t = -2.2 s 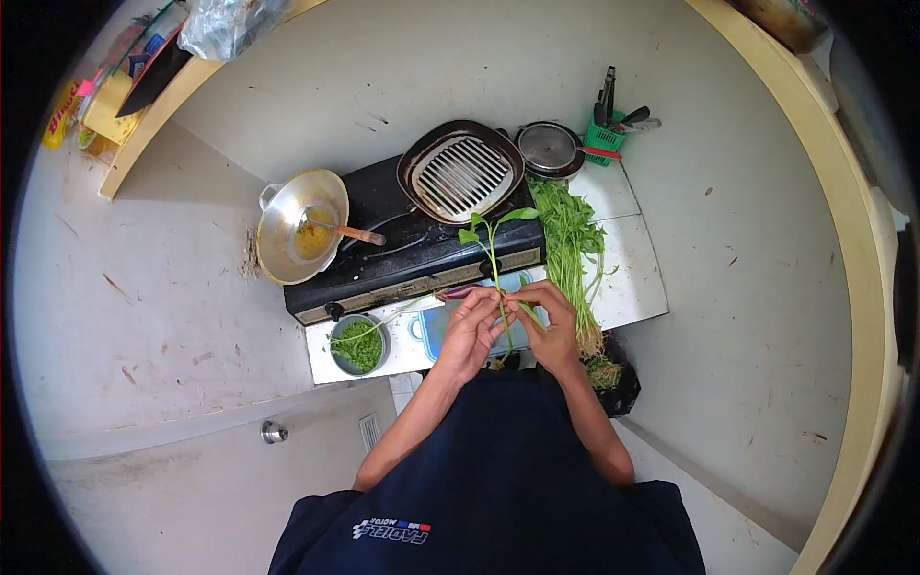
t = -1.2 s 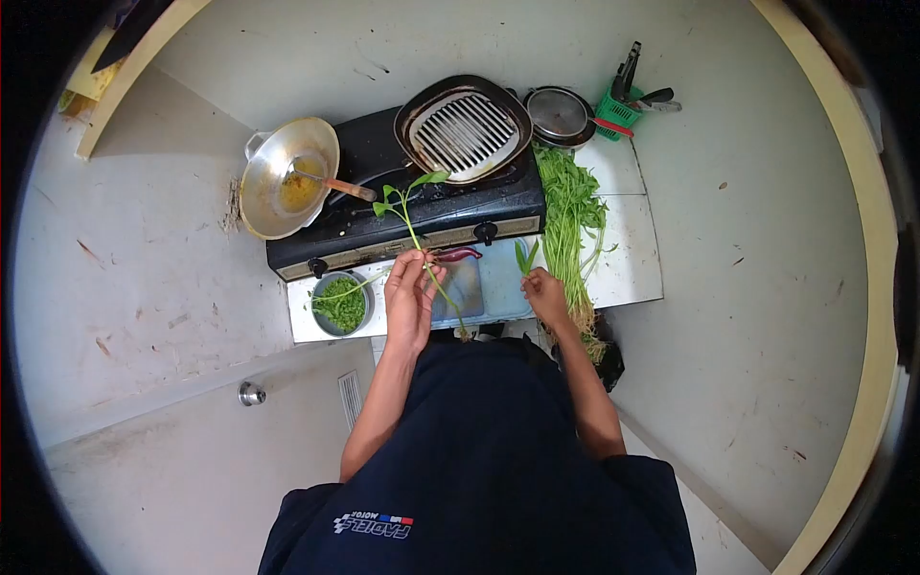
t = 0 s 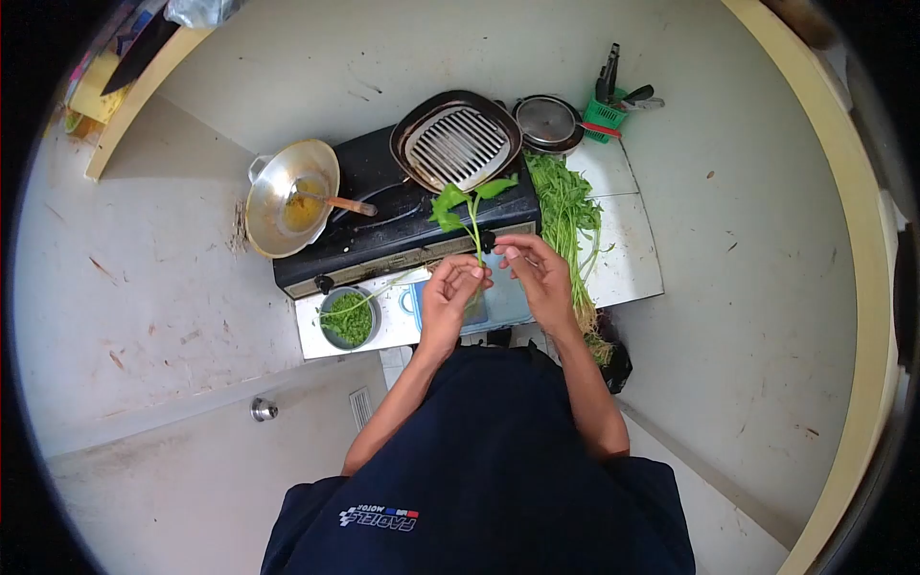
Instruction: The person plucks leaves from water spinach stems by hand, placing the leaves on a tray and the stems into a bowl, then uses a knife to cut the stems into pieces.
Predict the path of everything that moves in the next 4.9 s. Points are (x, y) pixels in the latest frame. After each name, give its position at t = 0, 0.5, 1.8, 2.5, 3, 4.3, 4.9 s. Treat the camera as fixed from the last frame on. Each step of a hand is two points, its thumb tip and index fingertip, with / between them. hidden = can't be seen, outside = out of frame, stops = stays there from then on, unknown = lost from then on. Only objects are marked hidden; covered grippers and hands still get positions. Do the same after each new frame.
water spinach stem: (479, 262) (499, 273) (505, 272) (498, 266) (520, 268) (435, 279) (449, 266)
left hand: (478, 272)/(479, 266) (498, 285)/(495, 275) (500, 273)/(506, 269) (495, 260)/(501, 257) (516, 272)/(520, 268) (424, 264)/(431, 259) (442, 259)/(446, 250)
right hand: (506, 254)/(502, 240) (502, 261)/(509, 246) (541, 269)/(548, 252) (548, 295)/(545, 294) (531, 272)/(528, 264) (517, 264)/(519, 255) (511, 274)/(517, 265)

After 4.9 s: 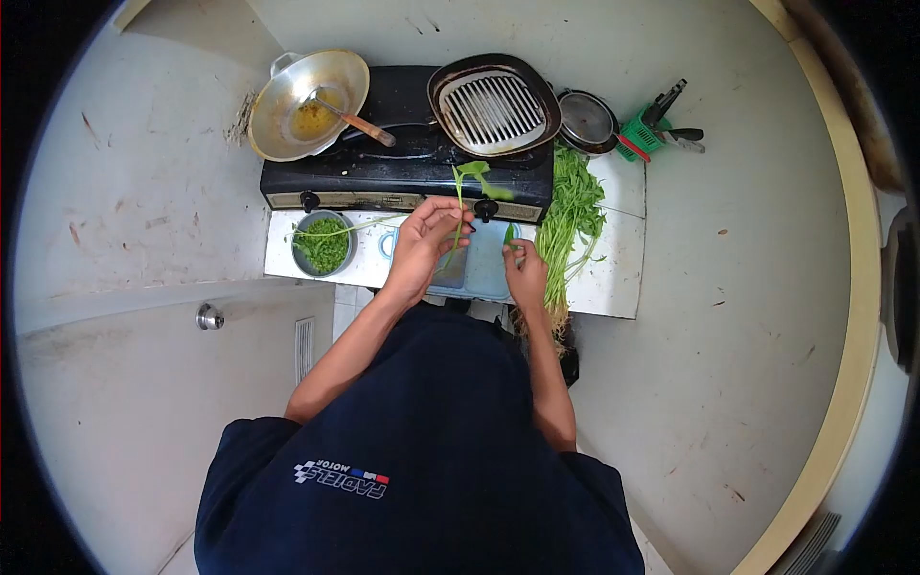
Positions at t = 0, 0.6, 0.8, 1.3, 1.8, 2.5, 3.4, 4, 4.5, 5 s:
water spinach stem: (460, 223) (498, 239) (495, 240) (481, 244) (452, 245) (434, 248) (487, 256) (468, 266) (424, 272) (404, 274)
water spinach leaf: hidden hidden (537, 228) (504, 258) (506, 250) (508, 244) hidden hidden hidden hidden
left hand: (456, 214)/(463, 207) (493, 238)/(503, 233) (494, 233)/(502, 231) (478, 222)/(485, 220) (453, 225)/(460, 225) (438, 230)/(443, 230) (484, 259)/(490, 256) (470, 268)/(473, 266) (452, 254)/(455, 252) (420, 249)/(426, 249)
right hand: (506, 251)/(513, 244) (520, 225)/(519, 212) (514, 227)/(514, 218) (498, 250)/(503, 240) (515, 268)/(518, 270) (495, 263)/(505, 267) (504, 253)/(501, 247) (488, 261)/(484, 260) (513, 271)/(515, 271) (515, 244)/(515, 243)

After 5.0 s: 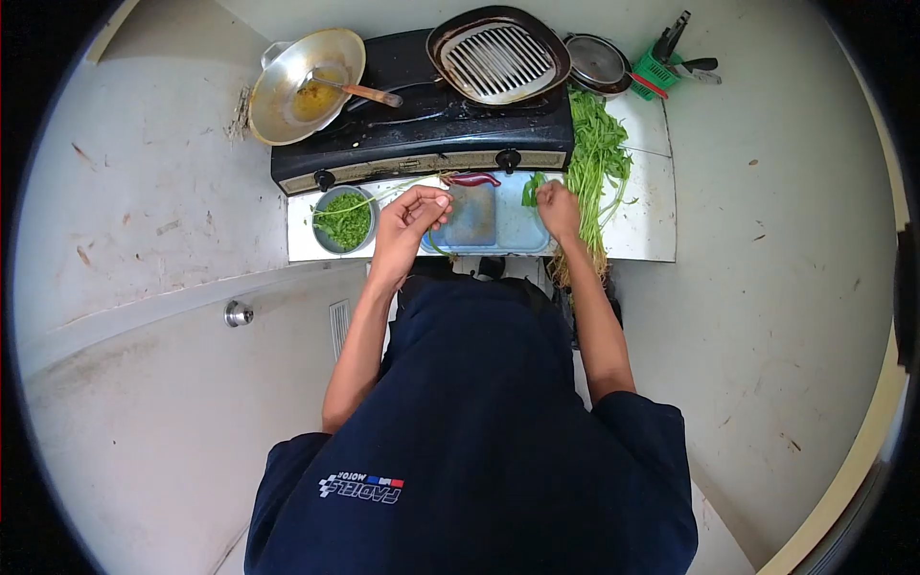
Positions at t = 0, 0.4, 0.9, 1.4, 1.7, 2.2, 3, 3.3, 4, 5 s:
water spinach stem: (430, 230) (418, 223) (408, 233) (391, 216) (387, 217) stops
water spinach stem: (382, 194) (382, 194) (382, 194) (382, 194) (382, 194) (302, 198) (185, 127) (223, 87) (581, 118) (516, 126)
left hand: (444, 201)/(450, 201) (399, 187)/(405, 185) (339, 225)/(346, 224) (328, 223)/(332, 221) (325, 220)/(329, 217) (305, 214)/(310, 209) (271, 148)/(287, 142) (341, 157)/(353, 146) (526, 188)/(520, 176) (452, 169)/(453, 170)
right hand: (543, 192)/(542, 191) (525, 221)/(531, 219) (475, 233)/(476, 242) (450, 207)/(450, 204) (445, 199)/(445, 190) (385, 195)/(383, 185) (307, 183)/(307, 165) (342, 155)/(348, 130) (537, 199)/(540, 190) (538, 219)/(538, 217)

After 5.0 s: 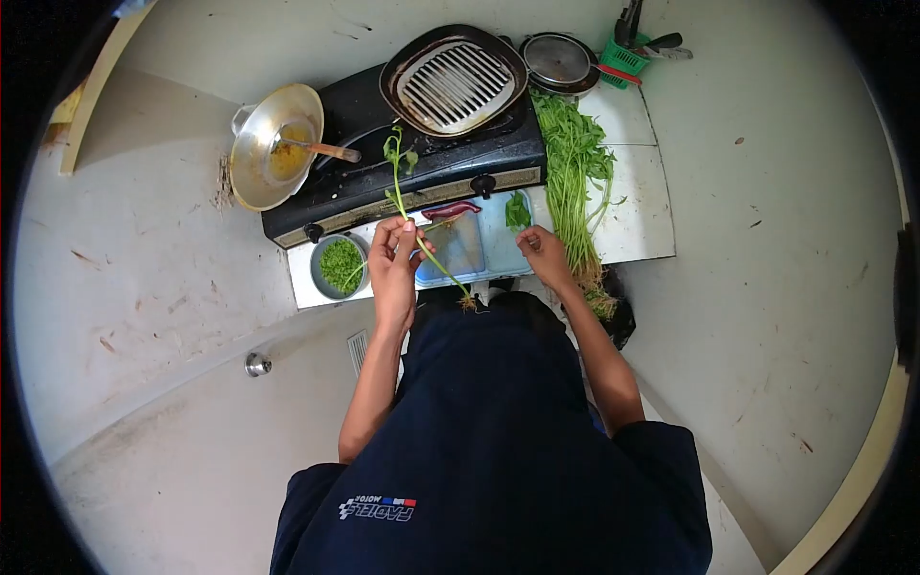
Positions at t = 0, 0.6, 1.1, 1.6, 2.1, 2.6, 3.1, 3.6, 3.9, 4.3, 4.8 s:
water spinach stem: (407, 223) (396, 232) (470, 221) (488, 222) (471, 240) (482, 254) (413, 241) (397, 257) (394, 258) (399, 249) (402, 238)
water spinach leaf: hidden hidden hidden hidden (491, 234) (497, 242) (494, 217) (493, 202) hidden hidden hidden
left hand: (408, 225)/(412, 224) (394, 237)/(398, 233) (467, 242)/(463, 230) (485, 242)/(488, 233) (460, 239)/(465, 235) (471, 245)/(479, 241) (400, 234)/(408, 227) (380, 247)/(388, 239) (376, 248)/(385, 241) (385, 242)/(394, 236) (389, 236)/(398, 225)
right hand: (520, 242)/(520, 239) (503, 240)/(509, 234) (472, 230)/(481, 207) (491, 234)/(496, 220) (477, 253)/(481, 241) (492, 261)/(494, 248) (516, 246)/(518, 233) (497, 217)/(497, 197) (505, 236)/(511, 225) (501, 245)/(503, 232) (502, 244)/(503, 227)

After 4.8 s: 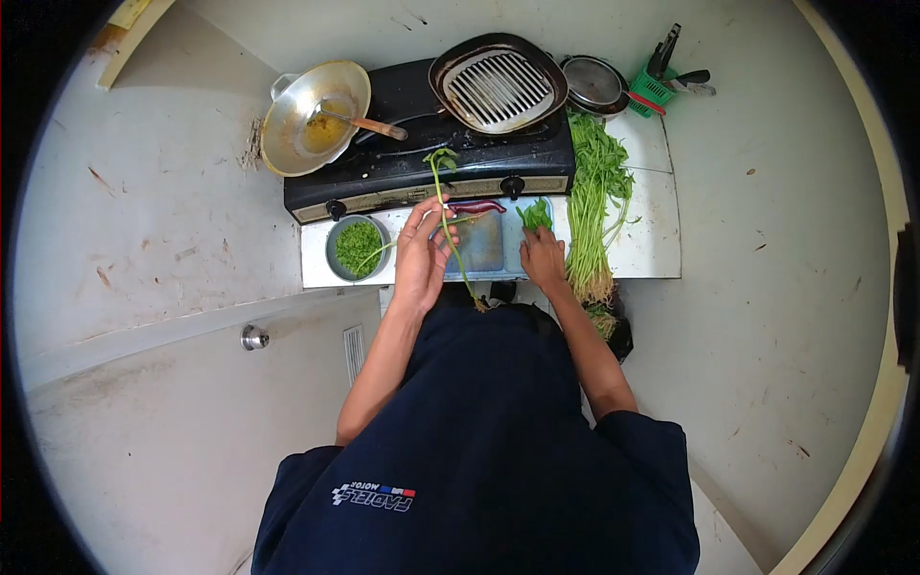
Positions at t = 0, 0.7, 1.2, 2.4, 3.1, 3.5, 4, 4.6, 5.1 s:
water spinach stem: (443, 216) (526, 218) (513, 221) (487, 206) (508, 230) (470, 217) (410, 231) (428, 212) (512, 211)
left hand: (436, 208)/(444, 200) (514, 243)/(519, 234) (506, 215)/(513, 214) (481, 202)/(488, 202) (522, 239)/(519, 224) (483, 222)/(487, 217) (421, 214)/(439, 213) (432, 215)/(453, 208) (511, 220)/(518, 213)
right hand: (524, 245)/(526, 230) (539, 200)/(534, 195) (523, 225)/(528, 222) (559, 233)/(563, 236) (542, 232)/(546, 230) (566, 222)/(563, 226) (528, 237)/(531, 224) (530, 249)/(537, 233) (550, 211)/(548, 202)

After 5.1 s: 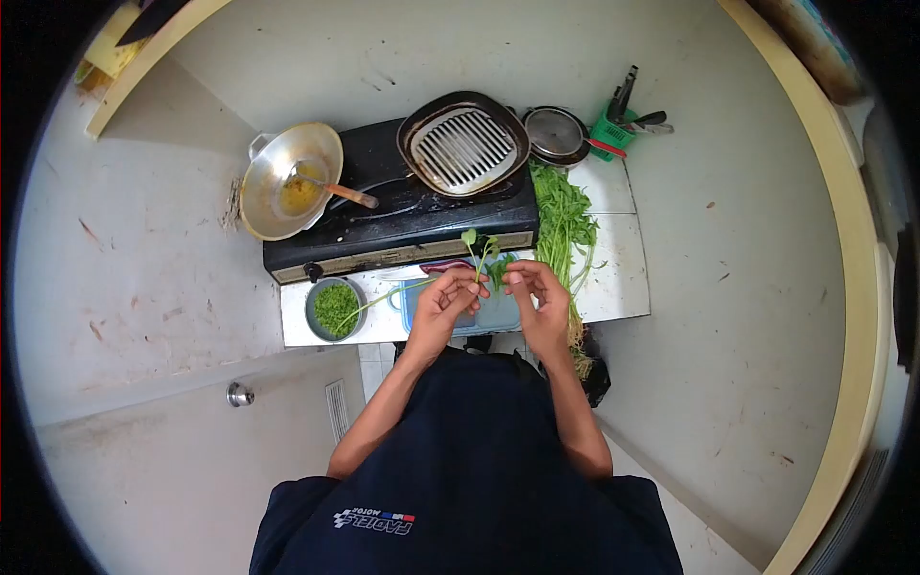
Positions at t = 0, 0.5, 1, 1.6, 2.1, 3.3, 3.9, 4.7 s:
water spinach stem: (477, 279) (499, 293) (493, 284) (490, 268) (463, 269) (401, 303) (457, 299) (472, 308)
left hand: (476, 287)/(483, 279) (501, 299)/(503, 288) (489, 276)/(494, 274) (481, 259)/(490, 256) (457, 259)/(466, 254) (393, 291)/(401, 288) (451, 295)/(456, 290) (468, 293)/(470, 288)
right hand: (512, 277)/(510, 267) (509, 285)/(515, 274) (502, 286)/(504, 278) (500, 280)/(509, 280) (535, 262)/(540, 251) (499, 302)/(503, 267) (472, 280)/(463, 276) (481, 287)/(481, 281)

